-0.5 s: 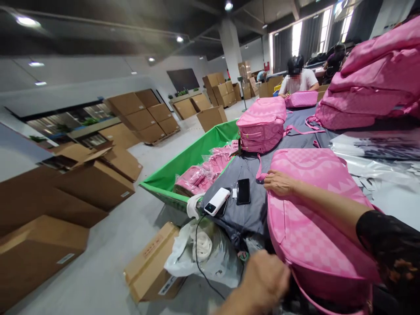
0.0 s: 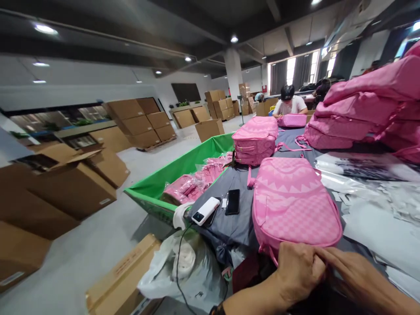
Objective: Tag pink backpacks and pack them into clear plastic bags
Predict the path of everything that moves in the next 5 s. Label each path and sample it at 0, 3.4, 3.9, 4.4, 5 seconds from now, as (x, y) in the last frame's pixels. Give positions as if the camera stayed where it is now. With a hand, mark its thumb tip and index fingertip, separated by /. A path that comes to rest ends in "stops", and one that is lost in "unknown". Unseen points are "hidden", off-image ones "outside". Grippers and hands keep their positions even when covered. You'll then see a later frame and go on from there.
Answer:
pink patterned backpack: (293, 206) (299, 213) (310, 220) (287, 212) (278, 198)
left hand: (316, 258)/(314, 264) (341, 313)/outside (283, 236)/(265, 215) (242, 251)/(249, 241) (260, 222)/(257, 214)

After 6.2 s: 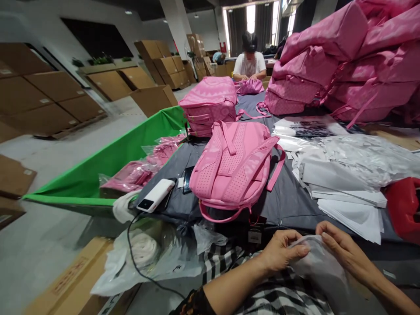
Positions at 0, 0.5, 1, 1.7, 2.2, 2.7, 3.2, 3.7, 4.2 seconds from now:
white translucent wrapping sheet: (322, 270) (295, 248) (287, 245) (272, 224) (267, 236) (266, 231) (269, 226) (260, 233) (257, 233)
black hang tag with white label: (255, 235) (253, 241) (250, 247) (255, 241) (258, 237) (265, 237) (263, 233) (262, 244) hidden
left hand: (313, 247)/(306, 250) (257, 221)/(250, 212) (241, 213)/(247, 222) (274, 233)/(265, 216) (248, 206)/(248, 203) (248, 213)/(252, 218) (254, 213)/(249, 212) (249, 209)/(248, 210) (246, 214)/(250, 210)
right hand: (321, 233)/(317, 240) (291, 227)/(287, 225) (274, 219)/(282, 219) (247, 207)/(257, 208) (249, 208)/(257, 207) (252, 208)/(258, 208) (255, 203)/(261, 205) (245, 210)/(250, 210) (252, 221)/(249, 217)

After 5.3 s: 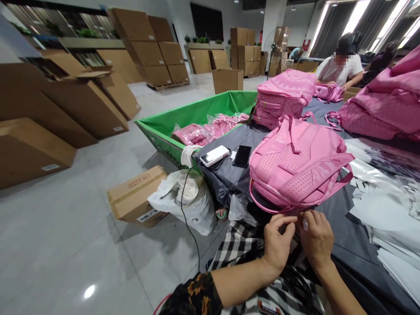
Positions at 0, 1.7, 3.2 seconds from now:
white translucent wrapping sheet: (299, 241) (306, 244) (306, 248)
black hang tag with white label: hidden (320, 250) (306, 252)
left hand: (295, 223)/(298, 221) (302, 219)/(304, 214) (303, 221)/(299, 227)
right hand: (301, 215)/(300, 219) (302, 213)/(304, 221) outside

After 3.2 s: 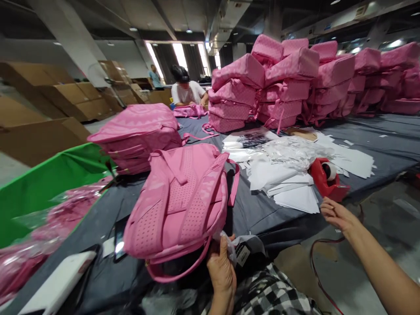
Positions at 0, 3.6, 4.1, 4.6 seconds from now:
pink patterned backpack: (180, 203) (204, 193) (205, 196) (212, 202)
right hand: (313, 196)/(319, 206) (152, 199)/(163, 201) (144, 173)/(145, 174) (219, 214)/(218, 212)

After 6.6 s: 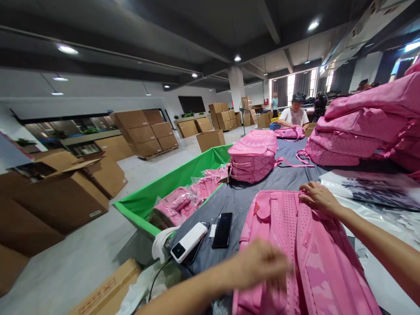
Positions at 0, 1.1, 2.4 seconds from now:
pink patterned backpack: (299, 254) (307, 292) (316, 301)
left hand: (277, 229)/(276, 233) (283, 216)/(285, 210) (281, 225)/(281, 212)
right hand: (297, 195)/(299, 191) (302, 218)/(302, 215) (325, 241)/(325, 253)

